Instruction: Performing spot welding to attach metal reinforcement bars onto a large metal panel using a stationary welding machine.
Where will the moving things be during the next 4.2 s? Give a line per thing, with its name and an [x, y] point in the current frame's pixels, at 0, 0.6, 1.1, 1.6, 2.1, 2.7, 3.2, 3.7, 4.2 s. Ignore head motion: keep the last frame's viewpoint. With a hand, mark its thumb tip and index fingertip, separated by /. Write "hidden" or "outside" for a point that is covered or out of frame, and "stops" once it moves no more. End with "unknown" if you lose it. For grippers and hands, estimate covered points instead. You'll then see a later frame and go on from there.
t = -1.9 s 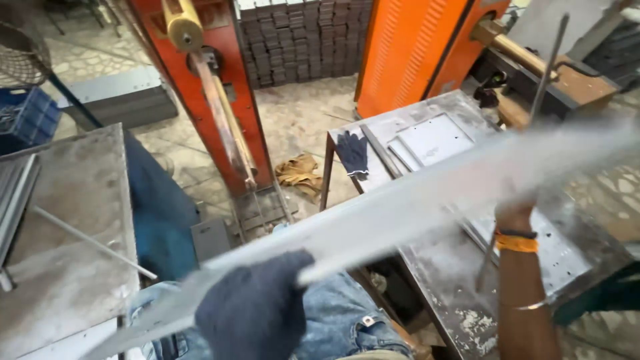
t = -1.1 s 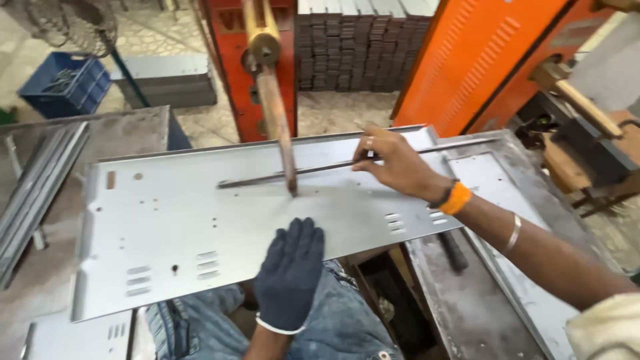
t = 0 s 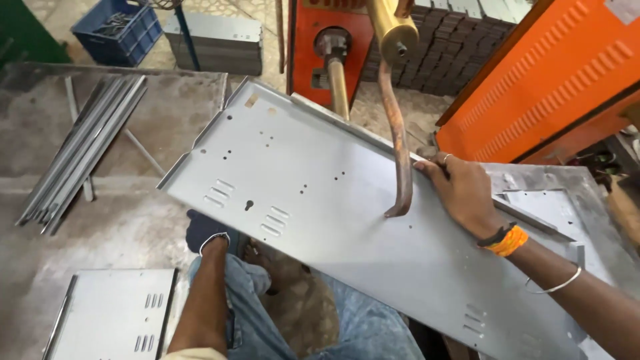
large vented metal panel: [370, 215] [366, 226] [360, 233] [378, 242] [365, 238] [366, 238] [364, 238] [360, 251] [374, 291]
long thin metal spacer bar: [425, 162] [392, 151] [376, 151] [396, 154] [372, 157] [373, 155] [377, 156] [381, 167] [391, 202]
thin metal reinforcement bar: [142, 150] [222, 168] [329, 193] [404, 172] [379, 169] [380, 170] [385, 168] [391, 180] [406, 218]
right hand: [423, 163]/[428, 166] [407, 152]/[406, 147] [395, 146]/[392, 141] [399, 161]/[393, 149] [399, 159]/[396, 152] [398, 156]/[405, 158] [402, 158]/[408, 155] [422, 170]/[436, 170] [438, 209]/[451, 207]

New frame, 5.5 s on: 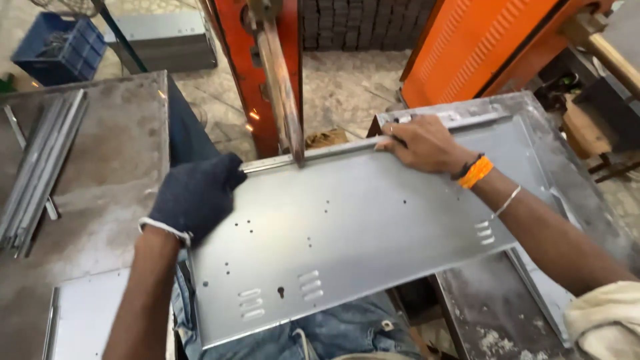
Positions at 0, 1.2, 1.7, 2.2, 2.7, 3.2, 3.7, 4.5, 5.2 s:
large vented metal panel: [365, 220] [354, 213] [258, 240] [212, 251] [213, 254] [164, 282] [171, 279] [245, 323] [213, 312]
long thin metal spacer bar: [365, 142] [353, 138] [268, 160] [183, 181] [174, 180] [106, 219] [111, 226] [216, 277] [433, 244]
thin metal reinforcement bar: [365, 148] [353, 143] [268, 165] [183, 186] [175, 185] [106, 224] [111, 232] [216, 283] [107, 359]
left hand: [239, 176]/[232, 177] [234, 165]/[224, 167] [156, 192]/[130, 168] [276, 167]/[267, 165] [278, 166]/[258, 167] [214, 196]/[196, 195] [222, 200]/[201, 206] [295, 257]/[277, 248] [158, 277]/[160, 277]
right hand: [378, 149]/[390, 143] [381, 142]/[395, 132] [348, 152]/[359, 147] [323, 158]/[343, 157] [320, 154]/[332, 147] [341, 155]/[339, 152] [346, 157]/[347, 156] [315, 248]/[313, 220] [449, 257]/[448, 255]

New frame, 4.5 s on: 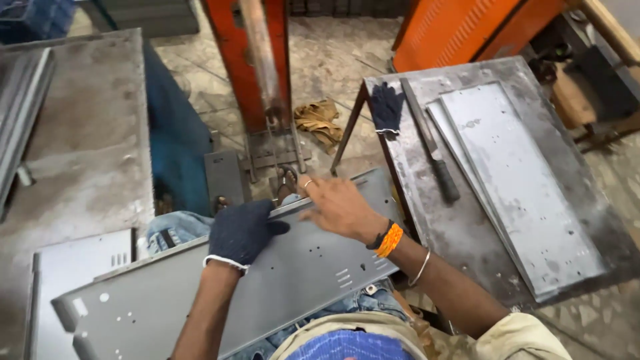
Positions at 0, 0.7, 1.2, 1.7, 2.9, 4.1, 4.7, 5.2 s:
large vented metal panel: [235, 290] [196, 283] [60, 268] stops
large vented metal panel with smudges: [515, 185] [515, 185] [515, 185] [515, 185] [526, 175] [357, 173] [304, 154] [251, 151]
long thin metal spacer bar: [205, 243] [422, 217] [296, 208] [331, 221] [520, 195] [611, 84] [478, 102] [291, 81]
thin metal reinforcement bar: [205, 249] [94, 324] hidden hidden hidden hidden hidden hidden
left hand: [286, 225]/[267, 217] [145, 244]/[147, 245] outside [308, 206]/[316, 209] [397, 214]/[399, 217] [308, 247]/[318, 208] [289, 191]/[295, 162] [289, 190]/[295, 161]
right hand: [306, 216]/[305, 188] [438, 229]/[437, 228] [332, 222]/[331, 218] [346, 241]/[355, 232] [507, 186]/[510, 180] [597, 188]/[579, 174] [456, 110]/[438, 88] [300, 80]/[304, 58]

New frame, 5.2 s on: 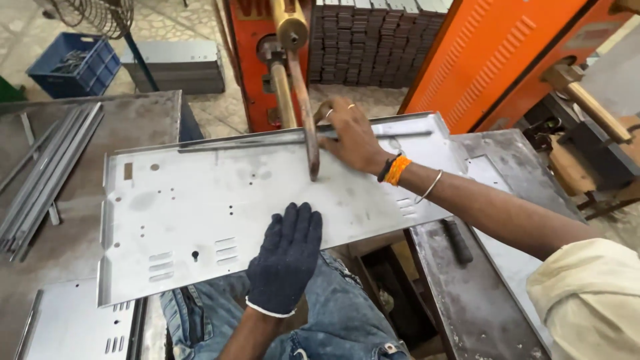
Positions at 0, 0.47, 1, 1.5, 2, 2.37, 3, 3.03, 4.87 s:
large vented metal panel with smudges: [280, 205] [296, 193] [310, 186] [315, 190] [298, 189] [290, 182] [290, 185] [291, 186] [290, 192]
long thin metal spacer bar: [310, 141] [327, 129] [346, 131] [345, 129] [321, 125] [314, 125] [309, 124] [309, 125] [295, 121]
thin metal reinforcement bar: hidden hidden hidden hidden [101, 165] [101, 165] [90, 165] [87, 165] hidden
small bunch of metal bars: hidden hidden hidden [55, 140] [112, 147] [118, 134] stops
large bundle of metal bars: [52, 175] [52, 175] [52, 175] [32, 167] [48, 163] stops
left hand: [304, 239]/[311, 213] [285, 263]/[285, 239] [90, 222]/[55, 210] [87, 224]/[63, 218] [143, 225]/[132, 220] [143, 214]/[134, 212] [102, 215]/[107, 221] [100, 215]/[110, 222] unknown
right hand: [318, 140]/[323, 122] [334, 133]/[336, 131] [354, 160]/[357, 137] [342, 165]/[349, 123] [324, 134]/[334, 129] [328, 128]/[326, 123] [330, 128]/[339, 130] [330, 129]/[339, 130] [312, 120]/[320, 119]

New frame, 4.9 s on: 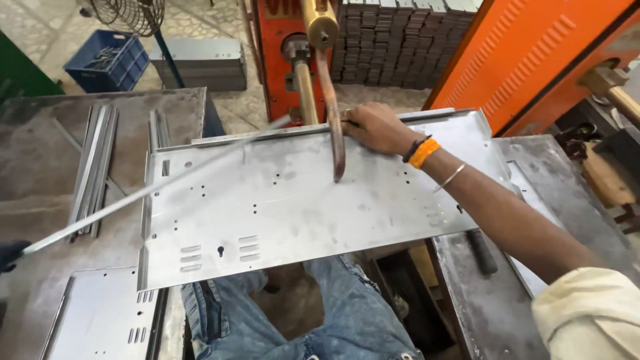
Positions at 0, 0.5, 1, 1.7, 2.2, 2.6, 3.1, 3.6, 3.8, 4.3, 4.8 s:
large vented metal panel with smudges: [320, 200] [320, 209] [323, 206] [320, 204] [321, 203] [322, 205] [318, 207] [321, 242] [331, 260] [337, 270] [390, 263]
long thin metal spacer bar: [325, 127] [328, 133] [325, 132] [314, 135] [314, 135] [316, 134] [317, 136] [326, 162] [338, 173] [345, 183] [395, 182]
thin metal reinforcement bar: hidden [298, 181] [329, 138] [311, 142] [312, 143] [316, 141] [319, 143] [333, 172] [349, 184] [357, 193] [408, 191]
right hand: [343, 127]/[349, 126] [339, 131]/[342, 130] [341, 138]/[339, 131] [342, 137]/[344, 135] [344, 136]/[355, 138] [347, 137]/[348, 136] [345, 136]/[353, 132] [365, 160]/[381, 162] [379, 173]/[394, 178] [382, 191]/[401, 189] [411, 185]/[419, 178]

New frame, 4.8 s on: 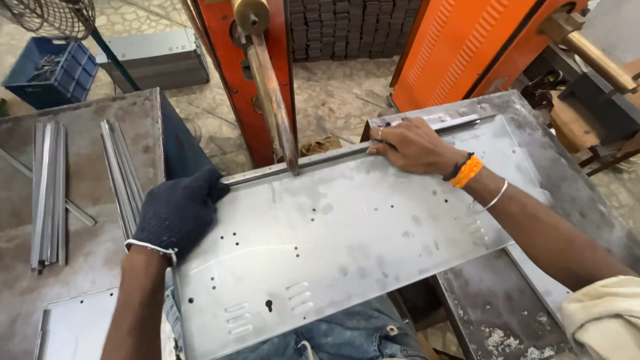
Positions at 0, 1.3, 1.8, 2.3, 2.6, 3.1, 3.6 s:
large vented metal panel with smudges: [355, 230] [414, 199] [306, 209] [314, 203] [246, 231] [217, 254] [213, 249]
long thin metal spacer bar: [350, 149] [407, 128] [313, 148] [302, 157] [252, 166] [218, 179] [210, 174]
thin metal reinforcement bar: [350, 155] [407, 134] [311, 154] [301, 162] [255, 171] [222, 184] [217, 178]
left hand: [212, 196]/[214, 182] [249, 148]/[265, 150] unknown
right hand: [367, 150]/[375, 142] [417, 135]/[434, 126] [392, 142]/[395, 136] [348, 157]/[356, 152] [340, 155]/[338, 143] [340, 151]/[342, 143] [336, 148]/[336, 142]

